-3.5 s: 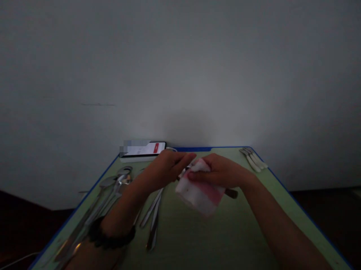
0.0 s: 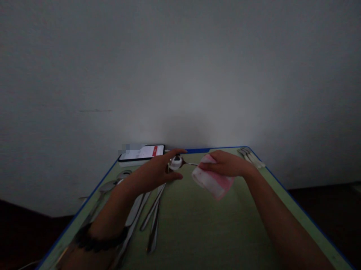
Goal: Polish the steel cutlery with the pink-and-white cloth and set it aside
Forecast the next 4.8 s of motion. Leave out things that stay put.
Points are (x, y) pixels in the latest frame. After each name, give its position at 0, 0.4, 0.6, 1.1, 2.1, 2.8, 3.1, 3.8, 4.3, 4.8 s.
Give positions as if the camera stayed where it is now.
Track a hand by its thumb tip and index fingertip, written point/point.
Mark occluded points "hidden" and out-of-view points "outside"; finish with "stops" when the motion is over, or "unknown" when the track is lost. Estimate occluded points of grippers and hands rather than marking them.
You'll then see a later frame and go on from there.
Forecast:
pink-and-white striped cloth: (213, 178) (221, 182) (214, 183) (217, 186) (216, 192) (205, 195) (207, 200) (205, 196) (216, 189) (214, 191)
round steel soup spoon: (199, 165) (198, 168) (198, 171) (201, 174) (195, 177) (195, 185) (194, 184) (199, 180) (204, 177) (202, 181)
left hand: (183, 175)/(185, 154) (180, 177)/(180, 164) (183, 175)/(184, 166) (187, 180)/(188, 171) (179, 180)/(172, 189) (185, 180)/(177, 191) (182, 180)/(178, 186) (193, 168)/(185, 182) (198, 167)/(192, 170) (185, 179)/(187, 167)
right hand: (201, 167)/(206, 172) (208, 174)/(212, 178) (203, 175)/(211, 180) (202, 175)/(211, 182) (202, 181)/(210, 185) (193, 185)/(205, 189) (198, 186)/(201, 195) (198, 182)/(204, 187) (209, 175)/(209, 180) (207, 179)/(207, 183)

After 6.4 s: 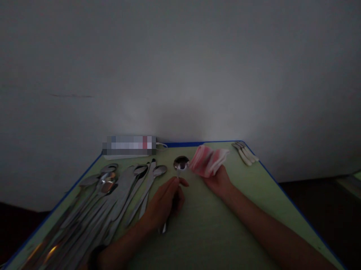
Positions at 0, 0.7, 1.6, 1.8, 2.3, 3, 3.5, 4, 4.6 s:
pink-and-white striped cloth: (208, 161) hidden (195, 171) (201, 164) (192, 173) (206, 188) stops
round steel soup spoon: (174, 191) (179, 195) (191, 186) (190, 186) (188, 187) (184, 178) (213, 167) (233, 162) (235, 155)
left hand: (179, 180)/(187, 187) (188, 186)/(189, 203) (193, 190)/(193, 201) (191, 190)/(194, 198) (189, 193)/(188, 204) (184, 184)/(186, 194) (194, 186)/(196, 198) (210, 186)/(209, 197) (209, 191)/(204, 203)

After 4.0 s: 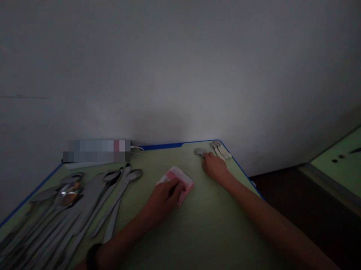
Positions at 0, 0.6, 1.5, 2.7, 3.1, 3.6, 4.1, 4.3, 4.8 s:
pink-and-white striped cloth: (178, 182) (178, 182) (178, 182) (178, 182) (151, 194) (149, 193) (165, 178) (164, 166) (167, 159)
round steel soup spoon: (208, 160) (210, 153) stops
round steel soup spoon: (117, 200) (117, 200) (117, 200) (117, 200) (117, 200) (117, 203) (144, 191) (151, 191) (157, 181)
left hand: (183, 185)/(183, 196) (182, 190)/(178, 203) (182, 190)/(178, 203) (173, 194)/(170, 205) (128, 188)/(124, 190) (127, 189)/(125, 191) (154, 180)/(157, 184) (159, 185)/(162, 186) (156, 185)/(160, 182)
right hand: (206, 161)/(204, 158) (208, 153)/(206, 150) (208, 151)/(208, 151) (200, 155)/(200, 152) (158, 177)/(160, 171) (155, 189)/(159, 180) (182, 161)/(181, 160) (186, 155)/(184, 154) (185, 154)/(181, 151)

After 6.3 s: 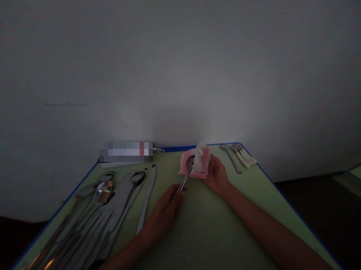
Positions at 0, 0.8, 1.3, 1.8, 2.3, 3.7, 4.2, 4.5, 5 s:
pink-and-white striped cloth: (196, 162) (191, 174) (184, 175) (192, 170) (187, 173) (202, 164) (193, 170) (196, 166) (195, 170)
round steel soup spoon: (183, 184) (186, 194) (184, 193) (188, 192) (187, 188) (197, 186) (191, 186) (192, 188) (188, 190)
left hand: (182, 192)/(187, 190) (187, 200)/(191, 198) (187, 202)/(188, 211) (188, 198)/(191, 206) (189, 200)/(192, 204) (193, 212)/(199, 211) (191, 200)/(194, 214) (190, 209)/(186, 229) (187, 199)/(186, 214)
right hand: (208, 157)/(201, 155) (197, 164)/(192, 170) (188, 173)/(186, 168) (197, 165)/(195, 163) (197, 168)/(190, 177) (209, 156)/(203, 155) (197, 164)/(195, 168) (201, 159)/(199, 159) (197, 164)/(196, 160)

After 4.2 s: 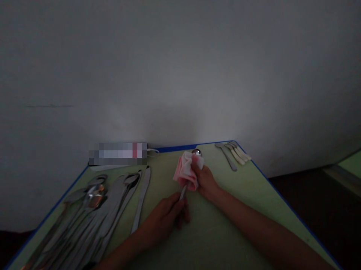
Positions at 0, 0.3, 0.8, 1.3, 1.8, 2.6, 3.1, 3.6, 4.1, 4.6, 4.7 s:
pink-and-white striped cloth: (187, 170) (191, 164) (189, 169) (189, 167) (188, 171) (189, 171) (197, 166) (187, 169) (193, 167) (192, 168) (182, 175)
left hand: (187, 200)/(190, 213) (186, 209)/(182, 228) (183, 198)/(182, 213) (185, 197)/(186, 210) (185, 198)/(186, 211) (185, 198)/(186, 211) (185, 202)/(187, 212) (185, 195)/(186, 206) (184, 196)/(187, 207) (186, 202)/(189, 213) (184, 200)/(184, 216)
right hand: (192, 163)/(190, 167) (196, 158)/(194, 157) (192, 163)/(191, 159) (193, 160)/(191, 161) (191, 164)/(190, 160) (192, 165)/(192, 161) (201, 158)/(195, 167) (197, 163)/(189, 171) (196, 158)/(193, 156) (196, 160)/(191, 164) (189, 166)/(183, 170)

